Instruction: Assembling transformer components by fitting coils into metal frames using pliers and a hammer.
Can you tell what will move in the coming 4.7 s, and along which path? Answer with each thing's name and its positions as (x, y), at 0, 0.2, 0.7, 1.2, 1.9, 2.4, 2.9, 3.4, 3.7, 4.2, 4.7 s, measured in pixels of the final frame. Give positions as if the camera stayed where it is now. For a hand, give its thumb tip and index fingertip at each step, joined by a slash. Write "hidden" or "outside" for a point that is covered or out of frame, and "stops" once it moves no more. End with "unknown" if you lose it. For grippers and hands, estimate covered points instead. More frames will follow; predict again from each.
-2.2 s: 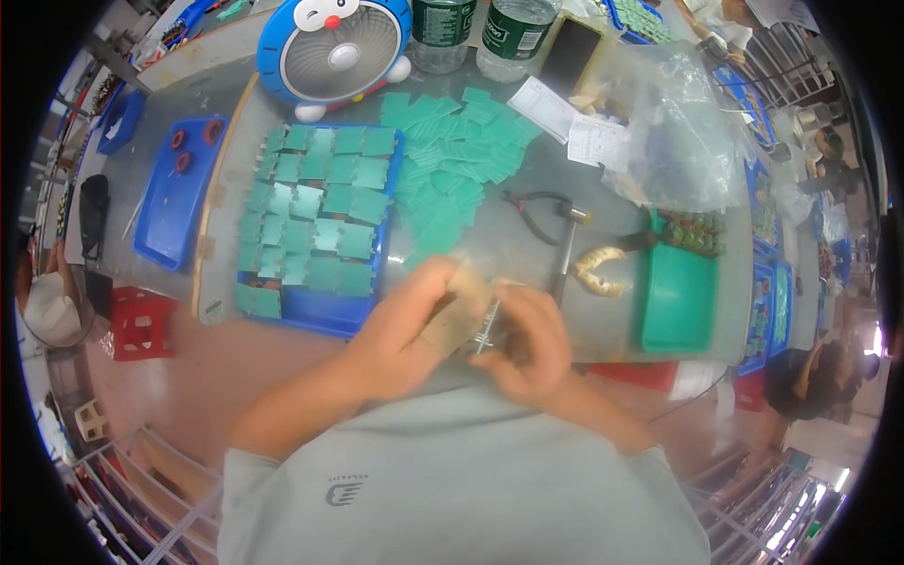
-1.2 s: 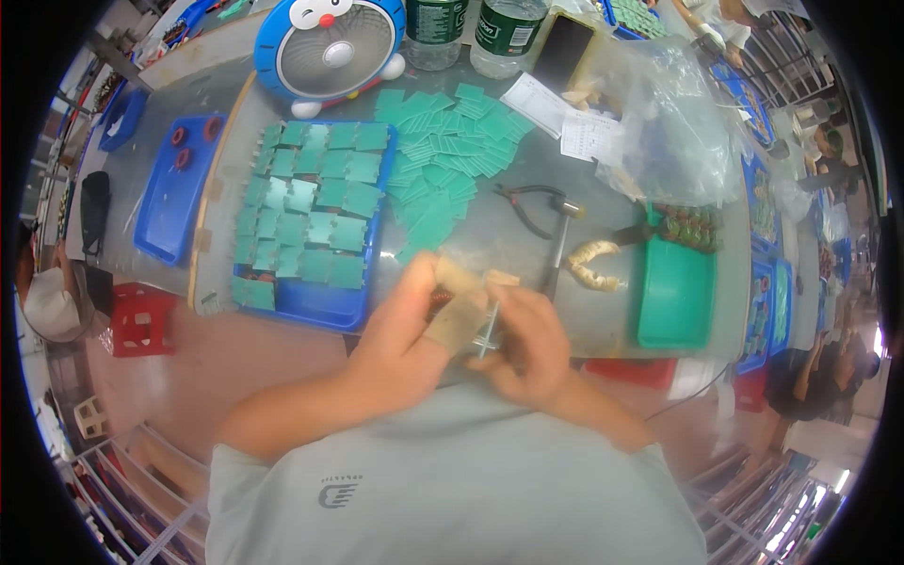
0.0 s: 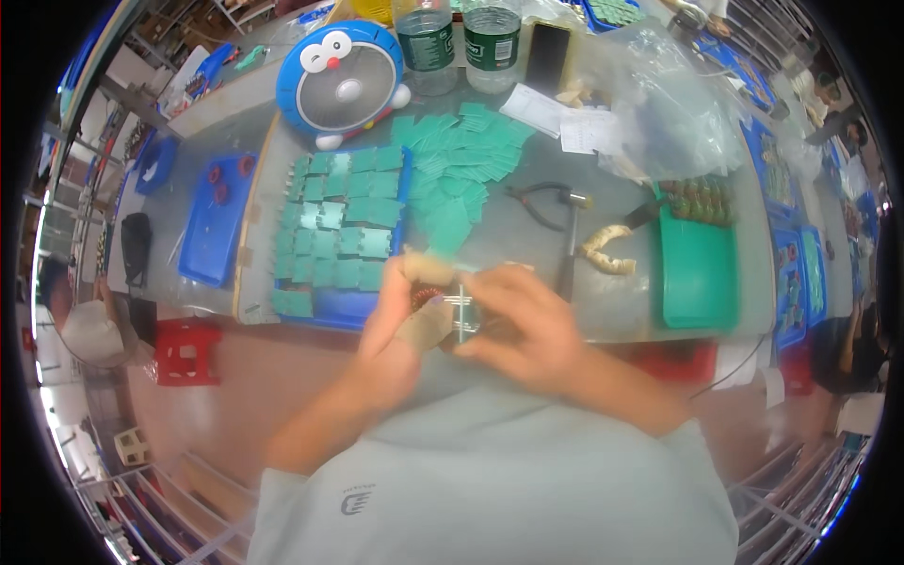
copper coil with green base plate: (445, 308) (442, 280) (449, 231) (460, 176) (464, 148) (475, 146) (519, 170) (463, 156) (447, 157) (451, 150) (465, 154)
small hammer with yellow tip: (572, 237) (572, 237) (568, 234) (595, 218) (650, 232) (614, 177) (578, 129) (574, 176) (525, 202) (518, 204) (532, 200)
left hand: (445, 302)/(447, 274) (418, 308)/(438, 222) (405, 178)/(474, 184) (444, 133)/(467, 127) (445, 104)/(460, 99) (435, 115)/(457, 101) (479, 153)/(497, 128) (429, 121)/(468, 117) (406, 119)/(454, 112) (412, 110)/(450, 105) (431, 115)/(457, 110)
right hand: (462, 349)/(466, 272) (470, 316)/(480, 247) (547, 283)/(575, 251) (584, 276)/(600, 244) (555, 289)/(582, 234) (545, 268)/(575, 210) (530, 194)/(553, 152) (537, 255)/(562, 206) (526, 281)/(540, 214) (533, 287)/(542, 227) (543, 282)/(562, 229)

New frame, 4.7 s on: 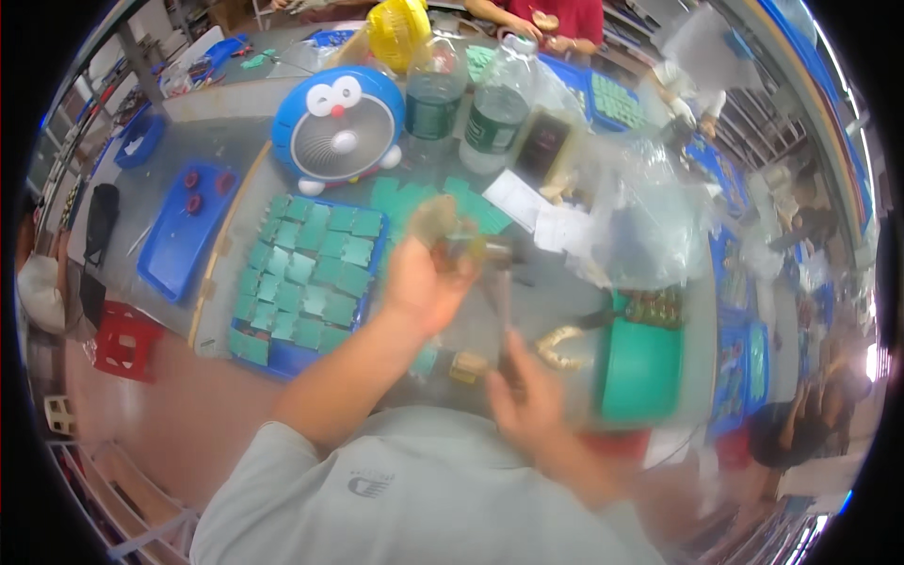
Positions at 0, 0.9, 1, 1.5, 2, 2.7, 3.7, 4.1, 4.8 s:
copper coil with green base plate: (451, 251) (439, 241) (440, 240) (436, 245) (430, 228) (432, 251) (454, 257) (450, 250) (438, 247)
small hammer with yellow tip: (504, 308) (529, 311) (530, 311) (552, 335) (543, 325) (472, 310) (536, 326) (513, 339) (553, 305)
left hand: (428, 206)/(453, 203) (366, 211)/(432, 191) (376, 209)/(435, 191) (423, 197)/(450, 196) (409, 189)/(445, 186) (402, 207)/(445, 206) (425, 235)/(440, 210) (421, 210)/(457, 211) (403, 206)/(478, 200)
right hand: (499, 383)/(527, 342) (506, 384)/(535, 339) (506, 382)/(536, 338) (489, 375)/(511, 330) (499, 369)/(525, 336) (486, 373)/(498, 334) (513, 392)/(524, 350) (506, 381)/(514, 352) (533, 368)/(551, 337)

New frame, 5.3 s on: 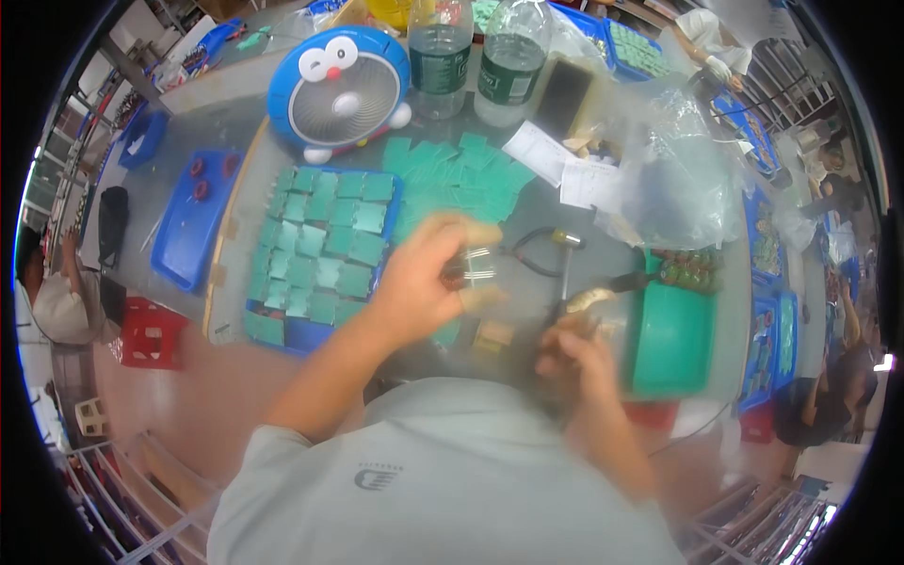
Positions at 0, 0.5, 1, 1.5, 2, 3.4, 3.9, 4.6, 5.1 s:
copper coil with green base plate: (463, 268) (459, 324) (466, 337) (463, 360) (470, 348) (473, 324) (473, 347) (472, 307) (497, 301)
dark long-nose pliers: (554, 353) (513, 351) (510, 357) (515, 376) (518, 371) (528, 345) (536, 362) (529, 320) (549, 291)
left hand: (498, 295)/(491, 229) (482, 355)/(500, 298) (478, 361)/(503, 317) (462, 379)/(478, 346) (470, 362)/(489, 329) (497, 353)/(506, 316) (503, 379)/(506, 338) (507, 324)/(500, 291) (489, 317)/(492, 243)
right hand: (560, 338)/(562, 315) (520, 383)/(511, 332) (527, 391)/(512, 339) (535, 412)/(524, 369) (533, 404)/(519, 356) (538, 377)/(532, 324) (566, 386)/(555, 346) (555, 344)/(548, 306) (515, 318)/(536, 265)

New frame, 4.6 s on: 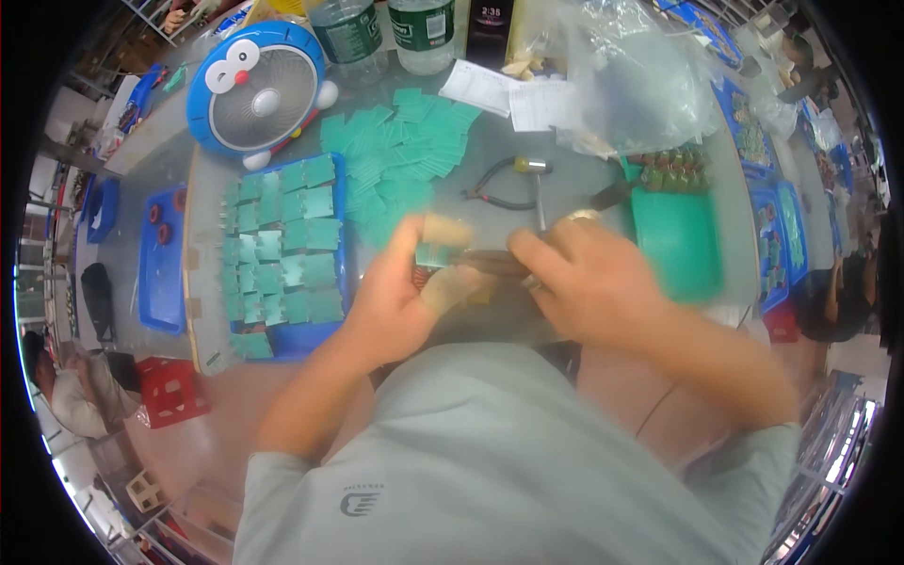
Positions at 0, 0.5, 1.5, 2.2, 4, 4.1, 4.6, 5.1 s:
copper coil with green base plate: (431, 266) (453, 251) (425, 257) (442, 273) (447, 261) (442, 257) (433, 242) (441, 266)
dark long-nose pliers: (501, 264) (516, 226) (516, 245) (504, 269) (522, 260) (523, 257) (528, 245) (518, 267)
left hand: (473, 275)/(460, 240) (439, 272)/(438, 190) (467, 282)/(408, 205) (476, 294)/(459, 245) (490, 276)/(474, 237) (489, 261)/(474, 229) (469, 275)/(442, 186) (476, 318)/(456, 222)
right hand: (539, 285)/(517, 243) (482, 266)/(496, 202) (517, 284)/(522, 216) (520, 304)/(510, 239) (561, 282)/(539, 241) (563, 269)/(544, 230) (540, 280)/(540, 221) (532, 290)/(517, 227)

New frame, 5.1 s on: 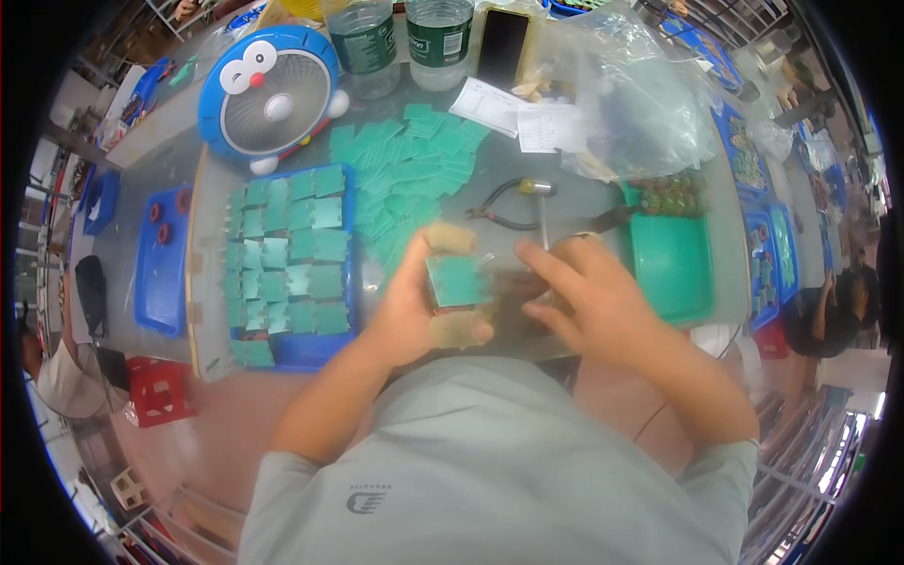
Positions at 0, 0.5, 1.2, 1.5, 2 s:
left hand: (486, 333)/(468, 240) (500, 326)/(458, 244) (475, 295)/(467, 256) (484, 292)/(462, 251) (490, 288)/(474, 241)
right hand: (537, 307)/(526, 248) (555, 316)/(545, 255) (564, 315)/(564, 261) (560, 315)/(560, 259) (568, 310)/(570, 258)

